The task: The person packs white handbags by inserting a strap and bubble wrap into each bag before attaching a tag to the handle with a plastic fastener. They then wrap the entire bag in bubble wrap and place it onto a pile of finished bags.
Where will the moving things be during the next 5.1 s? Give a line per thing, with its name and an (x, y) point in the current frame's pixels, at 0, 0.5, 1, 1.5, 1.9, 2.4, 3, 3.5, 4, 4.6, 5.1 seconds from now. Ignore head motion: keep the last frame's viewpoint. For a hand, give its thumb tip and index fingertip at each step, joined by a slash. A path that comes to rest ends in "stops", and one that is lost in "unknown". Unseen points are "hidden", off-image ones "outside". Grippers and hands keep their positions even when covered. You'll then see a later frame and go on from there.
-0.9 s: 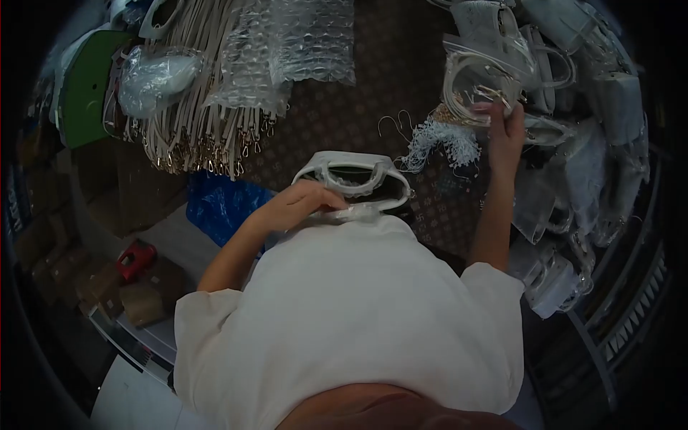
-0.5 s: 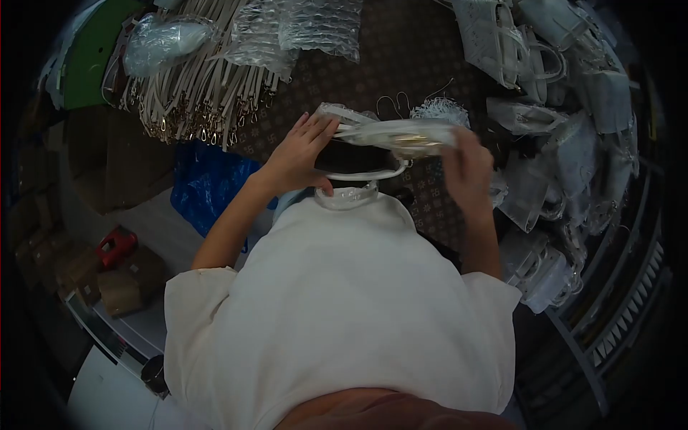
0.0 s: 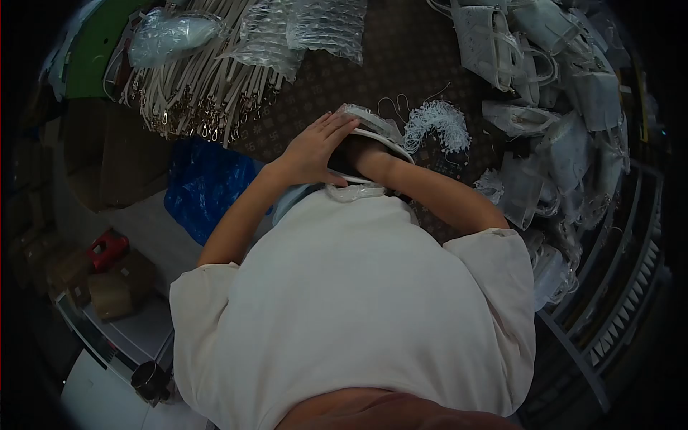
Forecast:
small bunch of white plastic fasteners: (489, 186) (489, 186) (489, 186) (487, 169) (431, 159) (430, 145) (424, 155) hidden hidden hidden hidden
small white packet: hidden hidden hidden hidden hidden (459, 124) (464, 121) (415, 160) hidden hidden hidden
bubble wrap sheet: (326, 26) (326, 26) (326, 26) (326, 26) (326, 26) (326, 26) (326, 26) (326, 26) outside (348, 73) (369, 69)
left hand: (343, 181)/(359, 121) (343, 178)/(362, 124) (342, 179)/(360, 126) (341, 180)/(362, 129) (337, 177)/(360, 129) (341, 179)/(361, 130) (344, 182)/(358, 131) (346, 178)/(361, 128) (294, 73)/(299, 77) (291, 84)/(306, 90) (349, 75)/(341, 66)
right hand: (338, 156)/(330, 137) (339, 157)/(332, 145) (457, 171)/(465, 167) (466, 167)/(479, 162) (431, 162)/(440, 150) (414, 142)/(423, 129) (466, 115)/(472, 116) (428, 151)/(431, 146) (340, 54)/(341, 33) (378, 72)/(381, 70) (415, 76)/(423, 71)

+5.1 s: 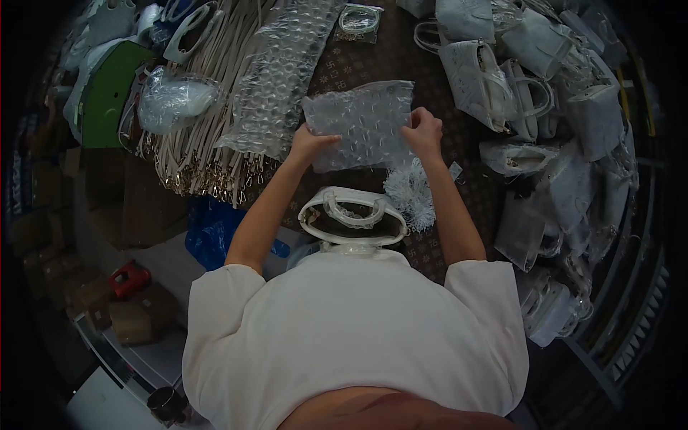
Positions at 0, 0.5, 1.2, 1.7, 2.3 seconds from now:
bubble wrap sheet: (360, 127) (358, 95) (326, 250) (328, 233) hidden
left hand: (340, 138)/(333, 127) (364, 150)/(353, 101) (334, 245)/(336, 194) (329, 225)/(336, 206) (319, 233)/(325, 230)
right hand: (405, 131)/(413, 124) (341, 104)/(358, 89) (352, 231)/(346, 220) (346, 233)/(343, 223) (338, 235)/(333, 220)

